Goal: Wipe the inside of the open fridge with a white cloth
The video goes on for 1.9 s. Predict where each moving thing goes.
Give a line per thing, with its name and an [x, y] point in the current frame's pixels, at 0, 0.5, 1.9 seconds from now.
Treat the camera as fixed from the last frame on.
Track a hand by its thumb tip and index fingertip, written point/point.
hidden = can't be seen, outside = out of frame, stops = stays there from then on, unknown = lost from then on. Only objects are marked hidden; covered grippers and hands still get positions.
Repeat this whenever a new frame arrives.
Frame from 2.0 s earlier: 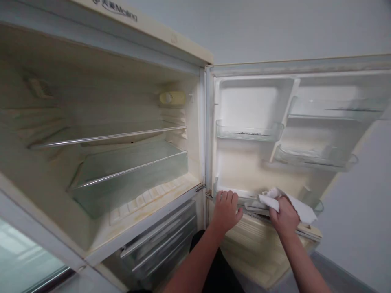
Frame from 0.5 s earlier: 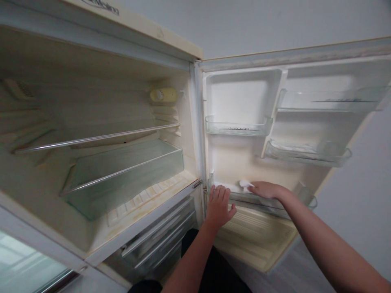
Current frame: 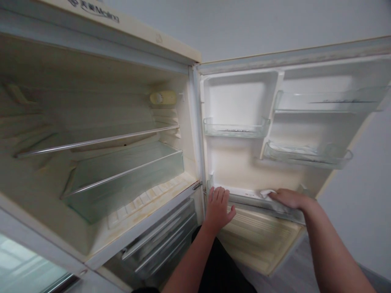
white cloth: [272, 199] [223, 191] [226, 196]
left hand: [233, 206]/[230, 192] [231, 208]/[225, 189] [217, 214]/[215, 201]
right hand: [269, 192]/[271, 199] [220, 190]/[224, 197] [217, 195]/[214, 190]

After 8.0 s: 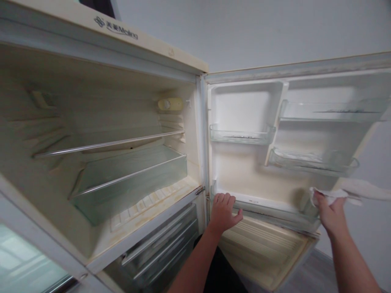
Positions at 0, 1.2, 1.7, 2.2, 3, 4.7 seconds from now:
white cloth: [342, 194] [342, 192] [342, 194] [342, 193] [343, 194] [334, 202]
right hand: [314, 193]/[327, 183] [314, 194]/[328, 183] [315, 194]/[332, 184] [316, 195]/[334, 186] [317, 195]/[334, 186] [311, 198]/[333, 208]

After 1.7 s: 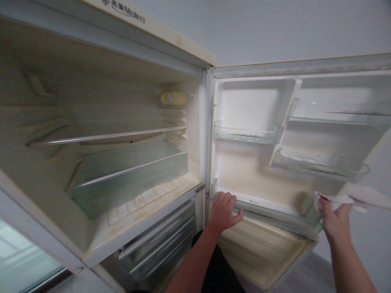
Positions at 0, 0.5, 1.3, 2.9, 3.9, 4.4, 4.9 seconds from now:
white cloth: [346, 199] [346, 198] [346, 199] [338, 207] [262, 203] [227, 188] [255, 201]
fridge door with clear shelves: [283, 144] [283, 143] [283, 144] [278, 147] [275, 147] [279, 146] [283, 146]
left hand: [240, 211]/[235, 204] [240, 211]/[235, 204] [239, 211]/[236, 204] [237, 210]/[233, 204] [233, 209]/[230, 203] [239, 214]/[233, 198] [227, 212]/[222, 194]
right hand: [318, 198]/[335, 188] [319, 199]/[337, 191] [320, 199]/[338, 191] [314, 201]/[337, 212] [259, 203]/[260, 208] [229, 195]/[225, 195] [255, 199]/[255, 205]

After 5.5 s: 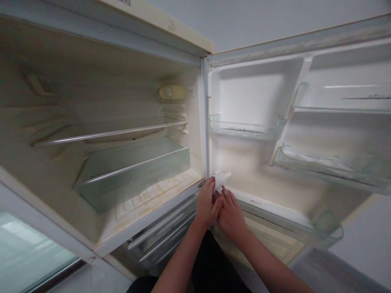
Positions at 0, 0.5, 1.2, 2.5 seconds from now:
white cloth: [221, 181] [254, 203] [263, 204] [310, 235]
fridge door with clear shelves: [287, 140] [289, 140] [287, 140] [290, 132]
left hand: [220, 200]/[217, 183] [232, 206]/[227, 195] [232, 206]/[226, 195] [239, 206]/[233, 191]
right hand: [215, 210]/[211, 196] [265, 215]/[259, 202] [274, 220]/[266, 210] [277, 214]/[278, 211]

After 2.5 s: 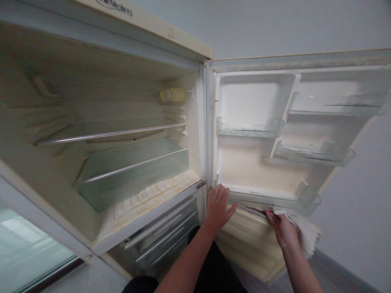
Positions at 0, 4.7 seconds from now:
white cloth: [303, 231] [174, 282]
fridge door with clear shelves: [284, 134] [260, 152]
left hand: [236, 204]/[230, 190] [168, 277]/[176, 272]
right hand: [273, 212]/[274, 209] outside

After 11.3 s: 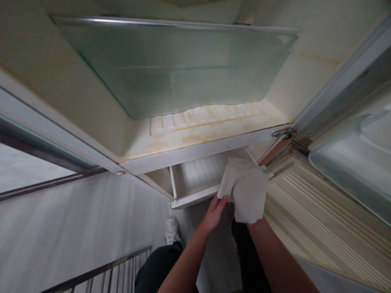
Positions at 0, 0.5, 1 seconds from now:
left hand: [225, 196]/[228, 195] [237, 207]/[234, 190] [244, 214]/[241, 197]

